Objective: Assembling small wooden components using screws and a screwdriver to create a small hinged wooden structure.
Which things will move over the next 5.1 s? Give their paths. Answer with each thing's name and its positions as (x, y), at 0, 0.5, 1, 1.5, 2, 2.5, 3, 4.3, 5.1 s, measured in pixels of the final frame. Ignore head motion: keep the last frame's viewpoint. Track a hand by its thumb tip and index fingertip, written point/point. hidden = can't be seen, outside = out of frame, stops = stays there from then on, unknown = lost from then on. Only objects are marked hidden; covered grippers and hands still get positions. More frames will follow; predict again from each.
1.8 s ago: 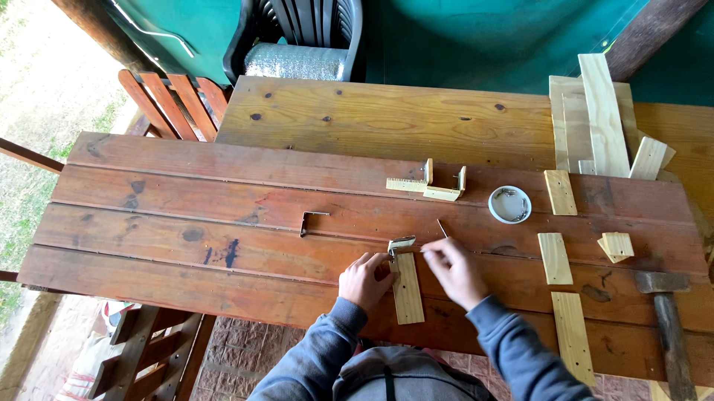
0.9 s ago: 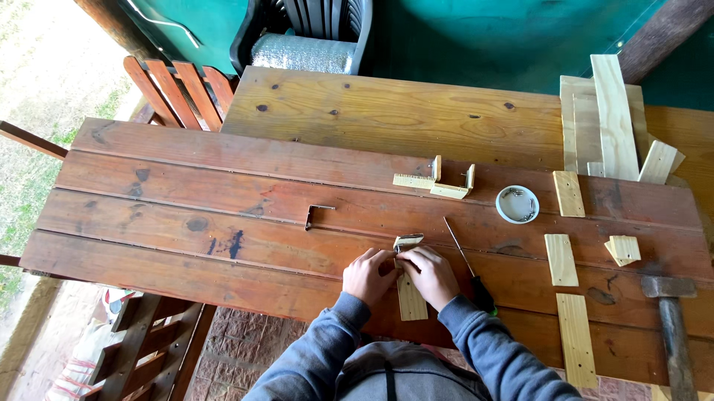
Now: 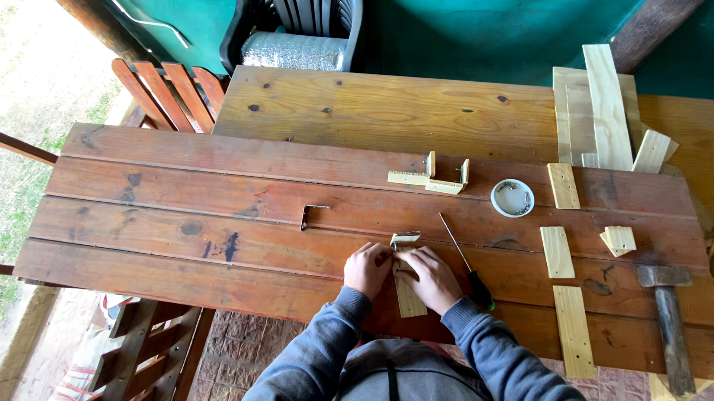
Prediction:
green and black screwdriver: (467, 268) (467, 268) (467, 268) (513, 267) (432, 268) (412, 257) (397, 259) (406, 249) (408, 241)
right hand: (396, 272)/(394, 255) (400, 273)/(397, 258) (445, 268)/(450, 256) (502, 273)/(514, 256) (439, 251)/(447, 223) (426, 247)/(426, 215) (409, 255)/(391, 234) (405, 246)/(407, 224) (402, 244)/(411, 226)

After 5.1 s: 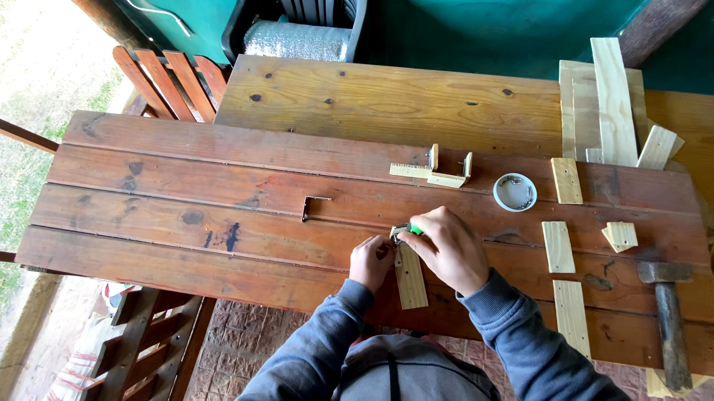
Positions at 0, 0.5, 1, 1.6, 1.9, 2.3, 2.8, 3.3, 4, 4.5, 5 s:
green and black screwdriver: (412, 229) (400, 237) (405, 232) (408, 231) (405, 234) (401, 242) (417, 241) (497, 250) (471, 261) stops
right hand: (404, 236)/(413, 219) (404, 244)/(400, 239) (399, 240)/(406, 223) (406, 242)/(410, 229) (403, 241)/(408, 226) (403, 252)/(400, 246) (414, 249)/(423, 238) (520, 259)/(531, 251) (488, 274)/(494, 262) (519, 190)/(519, 184) (509, 191)/(506, 188)

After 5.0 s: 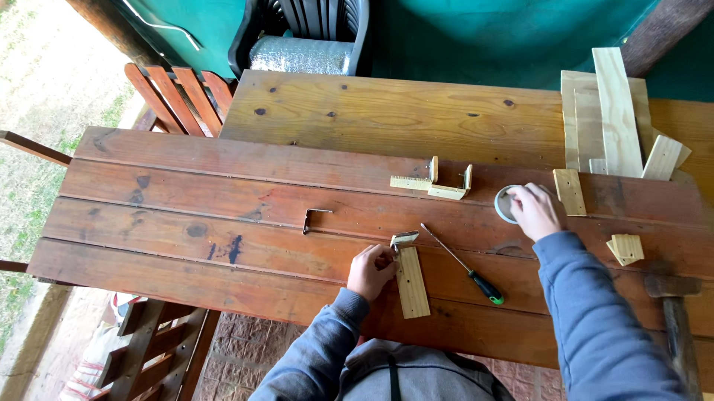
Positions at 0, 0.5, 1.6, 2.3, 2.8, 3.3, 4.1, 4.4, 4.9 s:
green and black screwdriver: (470, 272) (470, 272) (470, 272) (470, 272) (472, 265) (453, 266) (422, 267) (409, 273) (411, 265)
left hand: (395, 265)/(393, 256) (395, 264)/(392, 256) (398, 273)/(398, 266) stops
right hand: (510, 201)/(508, 198) (405, 269)/(403, 270) (402, 272)/(402, 277) (443, 270)/(439, 268) (488, 292)/(492, 272) (471, 273)/(469, 245) (432, 275)/(422, 249) (408, 281)/(405, 260) (399, 273)/(402, 251)

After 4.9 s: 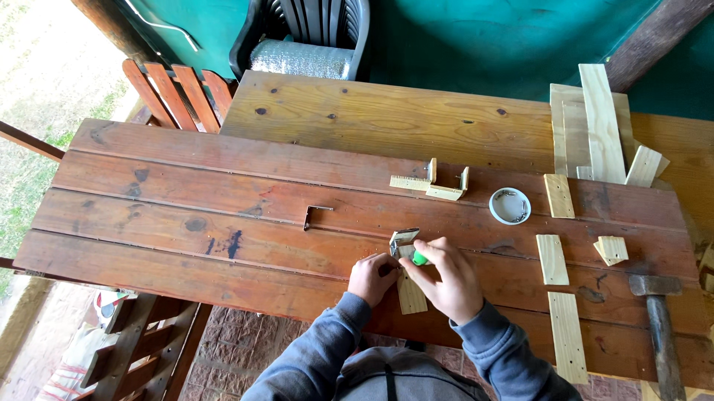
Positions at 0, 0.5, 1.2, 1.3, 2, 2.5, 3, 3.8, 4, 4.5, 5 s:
green and black screwdriver: (416, 257) (408, 265) (419, 256) (418, 253) (422, 235) (419, 236) (414, 242) (411, 253) (411, 257) (418, 255) (417, 253)
right hand: (405, 264)/(409, 242) (412, 262)/(396, 240) (419, 261)/(406, 249) (415, 264)/(404, 256) (412, 258)/(417, 243) (418, 254)/(411, 242) (412, 260)/(414, 247) (398, 267)/(403, 254) (396, 267)/(399, 249) (413, 266)/(406, 246) (405, 265)/(412, 249)

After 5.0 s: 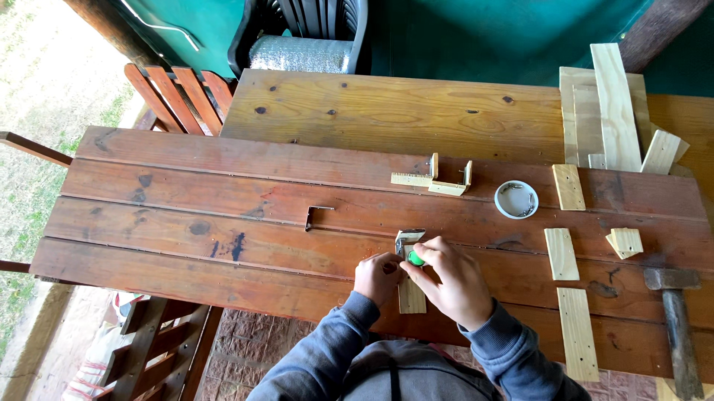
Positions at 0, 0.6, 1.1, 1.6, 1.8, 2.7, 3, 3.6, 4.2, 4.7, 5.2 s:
green and black screwdriver: (414, 257) (500, 253) (505, 268) (484, 262) stops
wooden slat assembly with metal bracket: (411, 283) (410, 275) (414, 278) (417, 290) (417, 296) (365, 165) (359, 169) (366, 172) (369, 174) (366, 179) (366, 179)
metal L-bracket: (311, 209) (311, 209) (311, 209) (311, 209) (311, 209) (311, 209) (311, 209) (311, 209) (311, 209) (311, 209) (310, 231)
left hand: (401, 270)/(402, 261) (402, 271)/(402, 263) (405, 269)/(407, 266) (406, 284)/(408, 280) (410, 289)/(410, 287) (357, 272)/(362, 268) (354, 276)/(358, 276) (351, 277)/(355, 278) (352, 276)/(356, 278) (352, 275)/(357, 277) (317, 242)/(309, 229)
right hand: (405, 267)/(411, 251) (492, 262)/(512, 246) (507, 287)/(520, 280) (461, 284)/(457, 266) (443, 290)/(424, 276) (374, 173)/(384, 167) (367, 173)/(377, 169) (379, 179)/(382, 167) (383, 177)/(391, 170) (376, 199)/(384, 186) (458, 304)/(455, 297)

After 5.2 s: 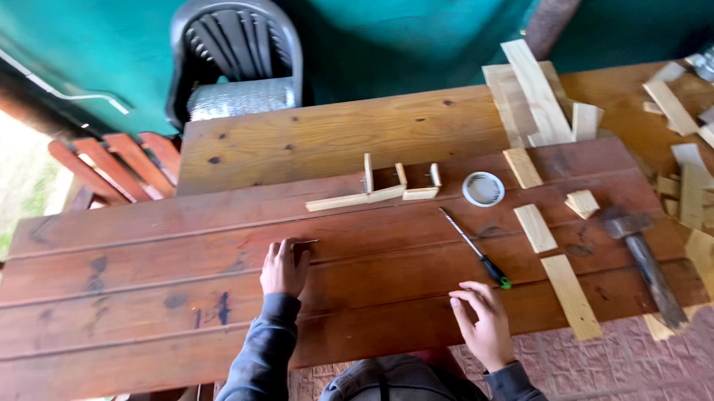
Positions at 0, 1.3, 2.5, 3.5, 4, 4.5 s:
metal L-bracket: (299, 244) (373, 273) (370, 250) (374, 248) stops
short drilled wooden slat: (535, 228) (409, 269) (377, 272) stops
left hand: (308, 254)/(298, 242) (373, 266)/(370, 263) (378, 248)/(368, 249) (381, 248)/(374, 248) (377, 257)/(372, 249) (381, 268)/(378, 253)
right hand: (454, 301)/(451, 295) (414, 289)/(418, 274) (387, 293)/(382, 279) (385, 293)/(381, 277) (385, 293)/(382, 277) (430, 240)/(429, 241)

